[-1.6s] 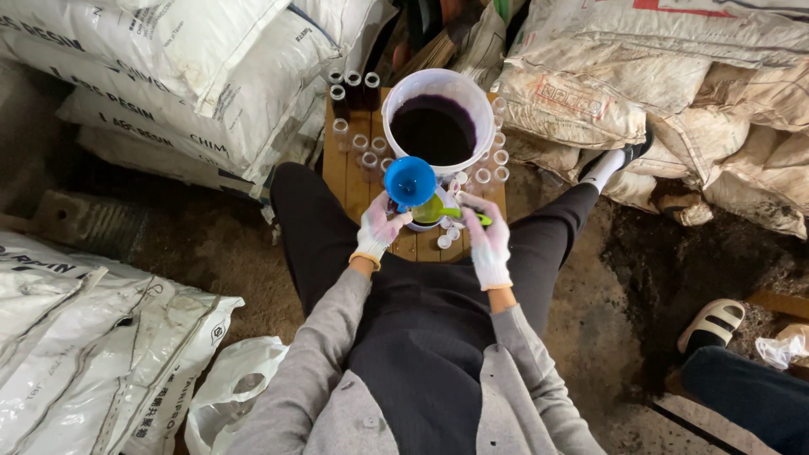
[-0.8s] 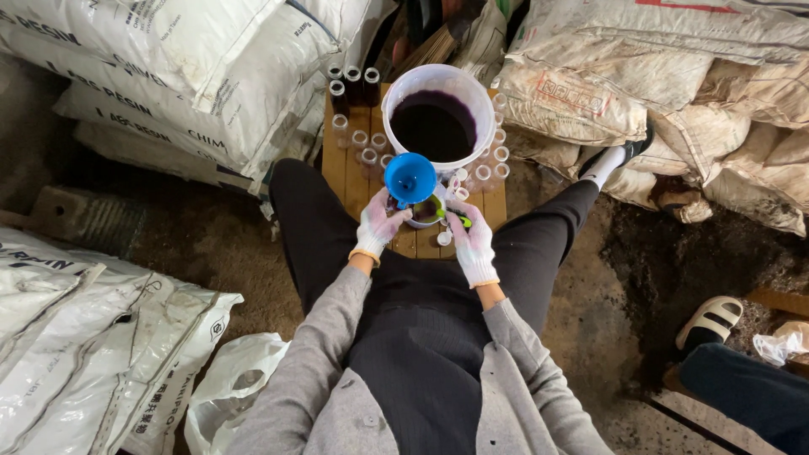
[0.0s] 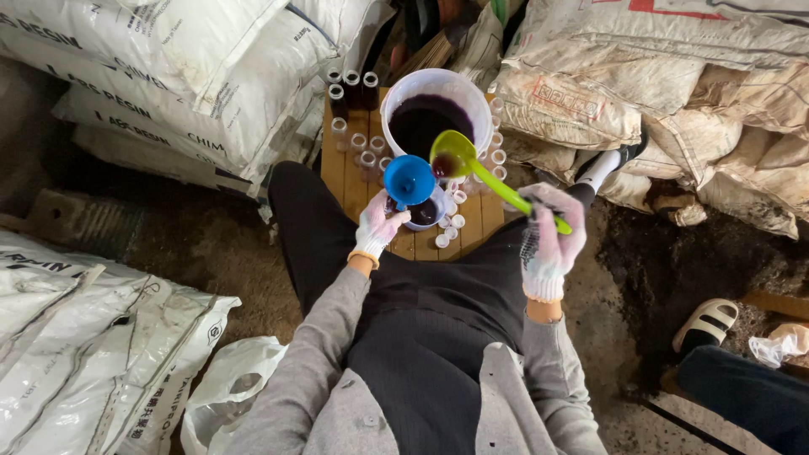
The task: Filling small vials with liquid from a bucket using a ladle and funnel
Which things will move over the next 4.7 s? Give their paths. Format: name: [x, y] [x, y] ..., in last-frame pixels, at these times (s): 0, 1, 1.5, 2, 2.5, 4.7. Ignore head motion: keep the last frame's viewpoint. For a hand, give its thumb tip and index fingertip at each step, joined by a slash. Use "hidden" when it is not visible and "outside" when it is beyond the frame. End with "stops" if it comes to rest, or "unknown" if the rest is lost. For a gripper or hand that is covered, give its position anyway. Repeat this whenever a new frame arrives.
blue funnel: [408, 181] [408, 183] [410, 184] [457, 171] [436, 198] [412, 212]
green ladle: [487, 178] [483, 197] [435, 214] [435, 214] [435, 214] hidden
small clear vial: [392, 207] [392, 209] [394, 209] [400, 200] [413, 203] [467, 226]
left hand: [407, 211]/[399, 199] [407, 213]/[399, 203] [409, 212]/[400, 203] [407, 216]/[397, 194] [423, 219]/[410, 189] [470, 226]/[469, 250]
right hand: [538, 200]/[541, 190] [520, 209]/[522, 195] [451, 194]/[438, 183] [450, 193]/[454, 200] [426, 188]/[429, 166] [441, 214]/[469, 215]

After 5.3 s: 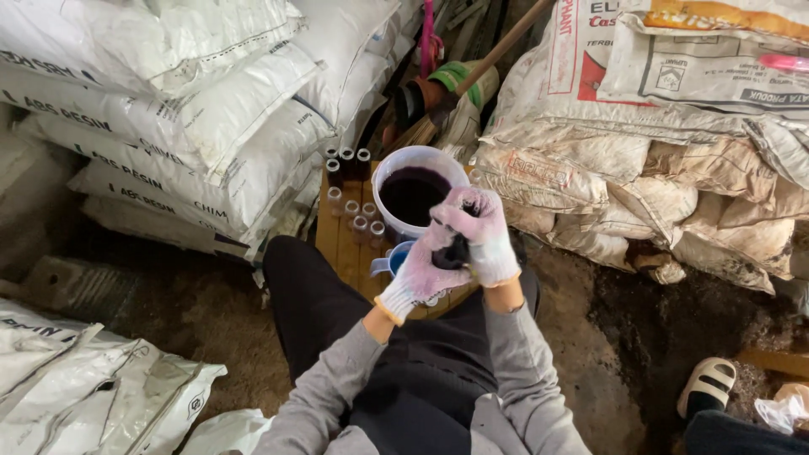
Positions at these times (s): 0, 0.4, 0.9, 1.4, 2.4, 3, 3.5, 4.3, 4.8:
small clear vial: [455, 246] [444, 229] [451, 259] [444, 250] [432, 249] [439, 254] [388, 253] [314, 196] hidden
left hand: [472, 278]/[460, 235] [424, 227]/[429, 230] [432, 245]/[428, 216] [451, 297]/[457, 222] [429, 290]/[427, 235] [452, 286]/[448, 241] [382, 230]/[384, 238] [335, 202]/[318, 189] [333, 160]/[331, 163]
right hand: [431, 216]/[446, 229] [426, 196]/[439, 204] [417, 285]/[438, 266] [410, 268]/[430, 250] [398, 280]/[411, 210] [412, 254]/[422, 242] [370, 270]/[376, 238] [346, 183]/[353, 167] [361, 168]/[366, 166]

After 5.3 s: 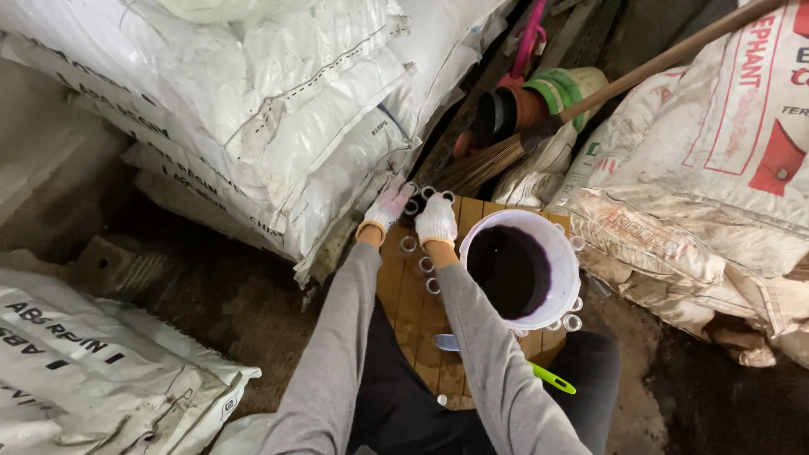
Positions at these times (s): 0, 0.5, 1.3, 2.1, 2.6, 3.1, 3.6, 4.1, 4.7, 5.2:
blue funnel: [470, 345] [470, 345] [470, 345] [470, 345] [470, 345] [470, 345] [470, 345] [470, 345] [471, 335] [472, 327]
small clear vial: [545, 329] [545, 329] [545, 329] [545, 329] [545, 329] [545, 329] [552, 327] [526, 310] [488, 347] [440, 321]
left hand: [413, 185]/[404, 179] [414, 189]/[409, 181] [414, 189]/[401, 193] [408, 191]/[397, 192] [419, 233]/[435, 234] [526, 338]/[540, 345] [540, 337]/[537, 342] [507, 315]/[503, 318] [502, 366]/[495, 323] [463, 344]/[446, 308]
right hand: [429, 213]/[433, 205] [428, 213]/[433, 204] [441, 211]/[432, 214] [430, 207]/[430, 205] [481, 233]/[481, 220] [593, 315]/[590, 313] [560, 341]/[558, 327] [548, 328]/[547, 321] [512, 363]/[519, 347] [480, 338]/[477, 328]

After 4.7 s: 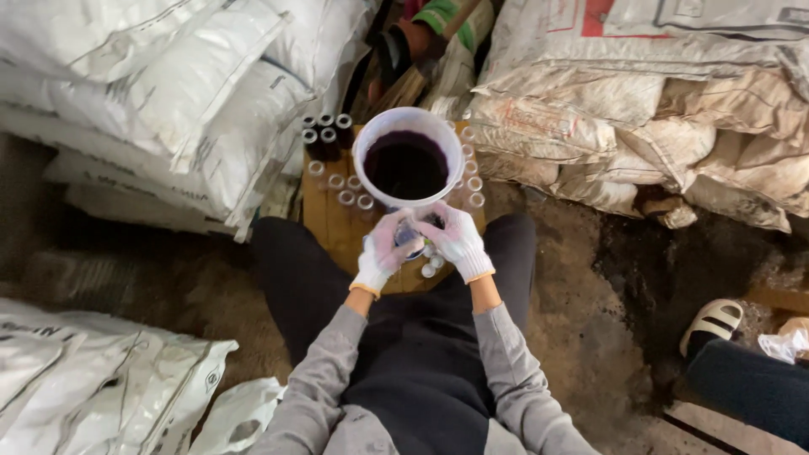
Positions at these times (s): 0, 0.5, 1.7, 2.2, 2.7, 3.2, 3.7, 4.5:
blue funnel: [399, 234] [398, 227] [396, 218] [382, 214] [380, 210] [378, 208] [382, 210] [397, 219]
green ladle: [456, 244] [456, 244] [456, 244] [434, 223] [425, 227] [420, 228] [467, 216] [449, 211]
small clear vial: [407, 233] [368, 230] [380, 236] hidden hidden hidden hidden [382, 241]
left hand: [421, 243]/[408, 211] [388, 239]/[367, 213] [395, 244]/[378, 224] [391, 235]/[375, 224] [393, 235]/[379, 223] [391, 235]/[377, 222] [393, 230]/[377, 218] [396, 248]/[389, 229]
right hand: [417, 226]/[422, 215] [407, 236]/[405, 230] [414, 226]/[412, 218] [460, 219]/[486, 207] [435, 216]/[436, 210] [427, 221]/[428, 214] [532, 199]/[526, 201] [498, 211]/[487, 210]

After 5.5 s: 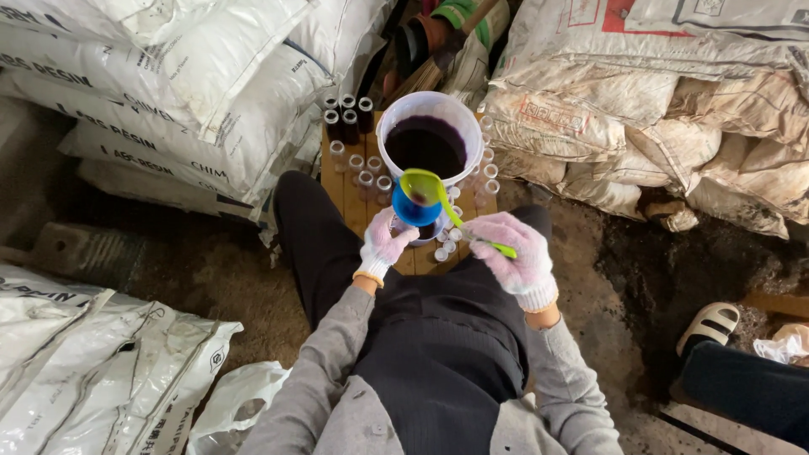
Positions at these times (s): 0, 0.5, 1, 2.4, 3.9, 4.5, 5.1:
blue funnel: [415, 207] [416, 202] [414, 201] [396, 200] [401, 199] [415, 206] [408, 205]
green ladle: [450, 212] [474, 200] [448, 219] [438, 222] [464, 215] [486, 192] [459, 216]
left hand: [417, 234]/[407, 217] [417, 232]/[406, 215] [417, 229]/[405, 214] [410, 222]/[396, 209] [409, 219]/[395, 208] [414, 224]/[402, 204] [413, 222]/[400, 202]
right hand: [471, 246]/[467, 231] [502, 228]/[494, 220] [470, 251]/[461, 240] [449, 204]/[452, 207] [513, 200]/[512, 207] [545, 187]/[541, 193] [483, 234]/[479, 227]

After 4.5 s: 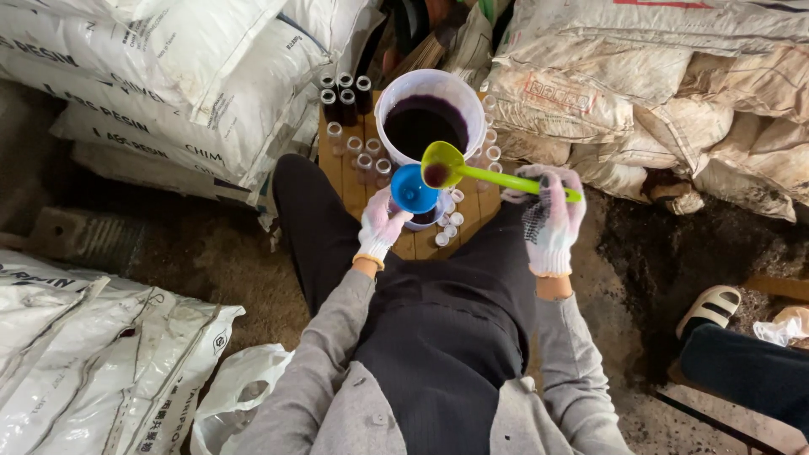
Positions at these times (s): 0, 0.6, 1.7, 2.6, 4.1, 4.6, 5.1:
green ladle: [487, 176] [459, 200] [485, 202] [437, 206] [485, 197] [479, 179] [446, 184]
right hand: [548, 170]/[544, 176] [483, 219]/[480, 212] [529, 199]/[528, 203] [444, 189]/[450, 192] [539, 181]/[536, 184] [521, 185]/[519, 178] [467, 215]/[467, 197]

